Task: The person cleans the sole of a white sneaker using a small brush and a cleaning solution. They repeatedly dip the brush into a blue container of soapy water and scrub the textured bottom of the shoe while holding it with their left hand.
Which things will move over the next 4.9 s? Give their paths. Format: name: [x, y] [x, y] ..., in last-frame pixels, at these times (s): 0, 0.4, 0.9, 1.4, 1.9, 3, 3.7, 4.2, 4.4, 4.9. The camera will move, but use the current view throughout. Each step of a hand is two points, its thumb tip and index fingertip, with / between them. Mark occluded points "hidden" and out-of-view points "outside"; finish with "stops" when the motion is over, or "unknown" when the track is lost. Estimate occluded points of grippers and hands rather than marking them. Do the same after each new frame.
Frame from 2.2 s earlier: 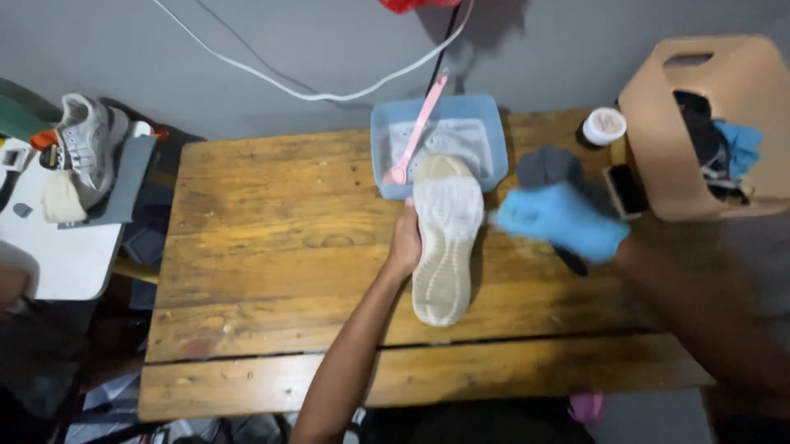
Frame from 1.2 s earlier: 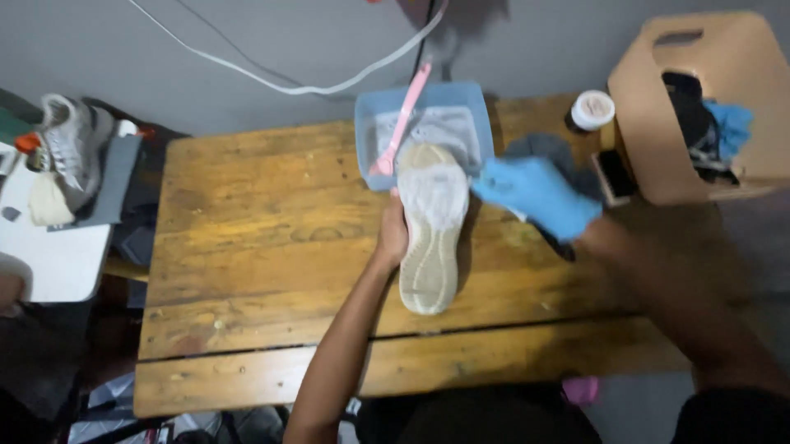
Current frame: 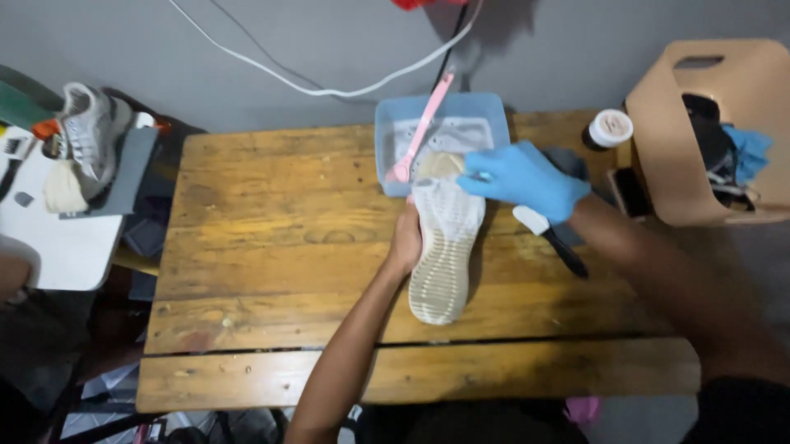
small toothbrush-style scrubbing brush: [459, 179] [465, 193] [488, 198] [498, 198] [494, 195] [480, 234] [467, 135] [494, 184] [489, 232] [505, 226]
right hand: [464, 184]/[476, 172] [475, 200]/[474, 185] [488, 215]/[490, 204] [501, 193]/[515, 197] [498, 194]/[514, 193] [491, 234]/[500, 244] [479, 139]/[480, 142] [504, 195]/[507, 185] [501, 238]/[504, 227] [515, 223]/[533, 239]

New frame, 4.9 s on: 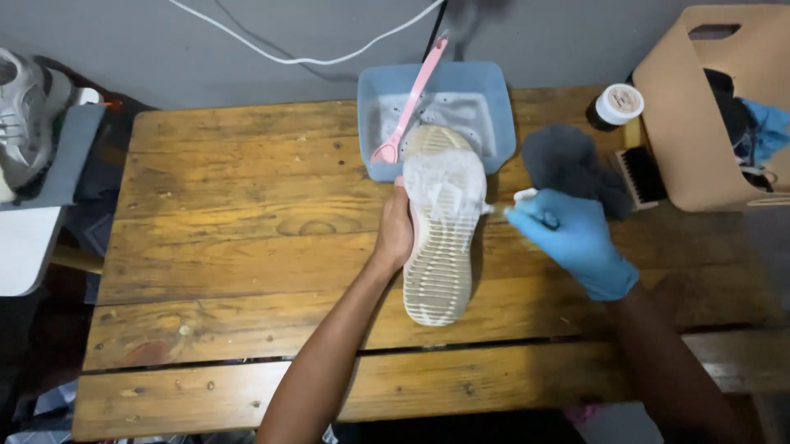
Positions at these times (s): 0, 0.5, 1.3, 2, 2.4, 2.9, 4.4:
small toothbrush-style scrubbing brush: [506, 213] [509, 206] [492, 226] [477, 208] [478, 209] [473, 229] [497, 226]
left hand: [402, 184]/[428, 183] [395, 175]/[427, 174] [383, 170]/[413, 154] [390, 172]/[412, 166] [395, 172]/[411, 170] [391, 178]/[422, 177] [395, 179]/[423, 179]
right hand: [517, 210]/[538, 227] [517, 211]/[546, 224] [498, 227]/[507, 222] [488, 207]/[500, 224] [488, 211]/[498, 226] [476, 229]/[494, 240] [509, 227]/[503, 225]

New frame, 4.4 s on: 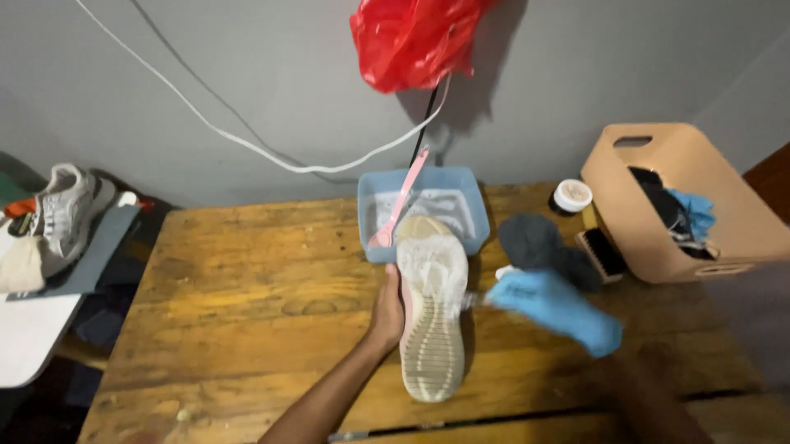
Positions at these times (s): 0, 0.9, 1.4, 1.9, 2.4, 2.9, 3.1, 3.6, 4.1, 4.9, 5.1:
small toothbrush-style scrubbing brush: [484, 300] [473, 323] [468, 330] [466, 336] [484, 243] [435, 209] [461, 213] [474, 305] [462, 308] [475, 299] [483, 297]
left hand: [392, 260]/[417, 261] [392, 265]/[419, 280] [389, 267]/[418, 282] [391, 267]/[417, 283] [392, 266]/[417, 283] [393, 263]/[421, 279] [393, 264]/[417, 290] [392, 266]/[419, 275] [392, 267]/[418, 276] [391, 264]/[427, 274] [391, 262]/[424, 271]
right hand: [494, 301]/[489, 299] [484, 324]/[478, 327] [480, 330]/[481, 338] [479, 335]/[480, 341] [490, 254]/[491, 258] [440, 218]/[452, 223] [481, 212]/[477, 213] [489, 306]/[487, 307] [472, 309]/[470, 307] [487, 301]/[485, 301] [490, 302]/[485, 300]

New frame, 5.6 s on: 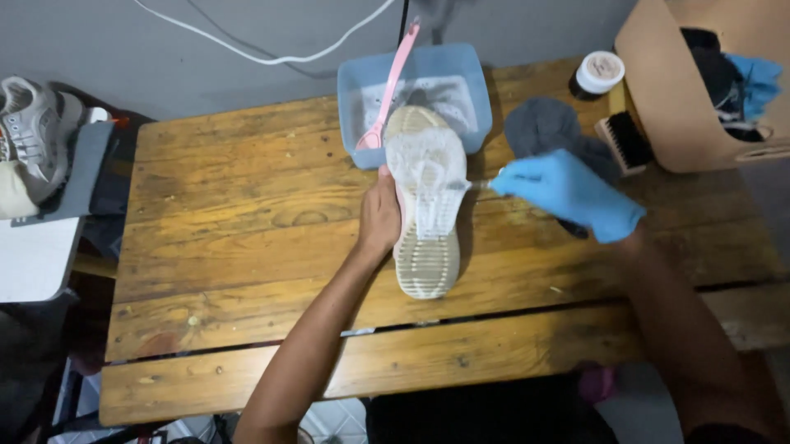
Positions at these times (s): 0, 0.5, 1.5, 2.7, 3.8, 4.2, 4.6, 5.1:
small toothbrush-style scrubbing brush: [485, 184] [487, 179] [463, 194] [462, 232] [477, 198] [466, 224] [479, 171] [472, 195]
right hand: [497, 190]/[491, 191] [497, 184]/[493, 190] [479, 200]/[483, 211] [479, 234]/[480, 242] [488, 201]/[486, 200] [470, 224]/[468, 229] [485, 181]/[483, 181] [479, 195]/[473, 189]

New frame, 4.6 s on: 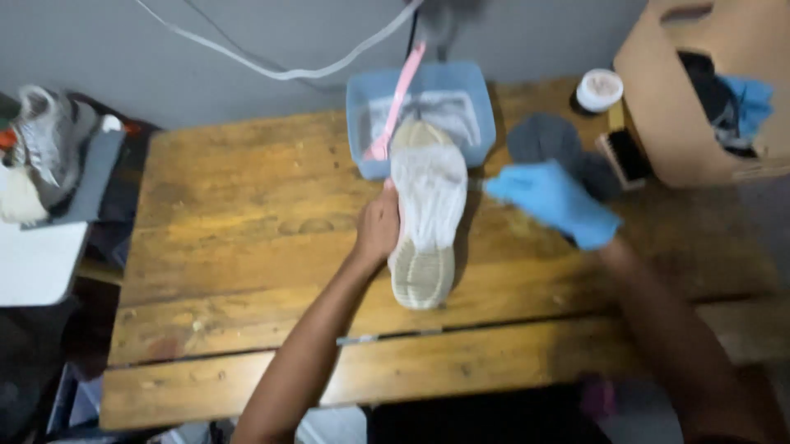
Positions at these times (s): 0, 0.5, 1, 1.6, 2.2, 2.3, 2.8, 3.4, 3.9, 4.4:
small toothbrush-style scrubbing brush: [483, 185] [476, 208] [473, 197] [468, 233] [483, 210] [466, 247] [466, 240] [464, 243] [463, 248] [462, 202]
right hand: [489, 194]/[487, 194] [482, 208]/[476, 203] [486, 206]/[483, 212] [476, 237]/[468, 230] [490, 217]/[487, 217] [489, 237]/[492, 245] [488, 232]/[481, 223] [480, 231]/[495, 239] [488, 232]/[493, 242] [472, 200]/[490, 207]

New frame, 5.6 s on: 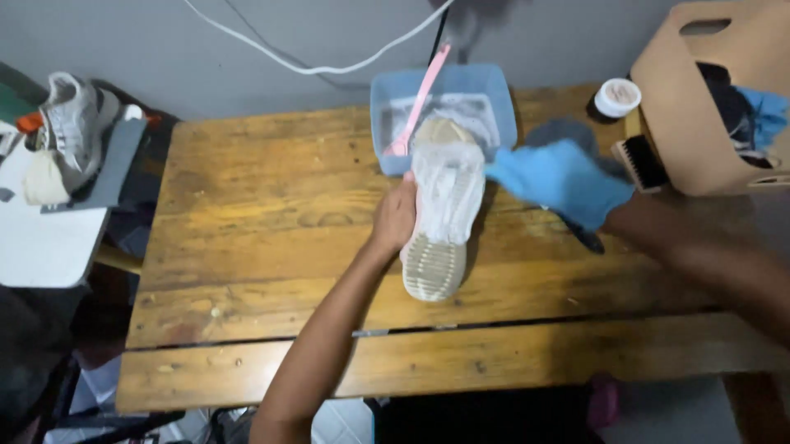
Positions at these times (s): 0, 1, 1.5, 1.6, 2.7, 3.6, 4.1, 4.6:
small toothbrush-style scrubbing brush: [485, 170] [461, 157] [467, 158] [471, 155] [466, 233] [496, 187] [498, 194] [490, 191]
right hand: [485, 181]/[500, 173] [466, 152]/[453, 129] [475, 178]/[473, 163] [478, 168]/[489, 154] [483, 213]/[499, 213] [495, 212]/[512, 216] [498, 217]/[517, 220] [496, 194]/[512, 202]

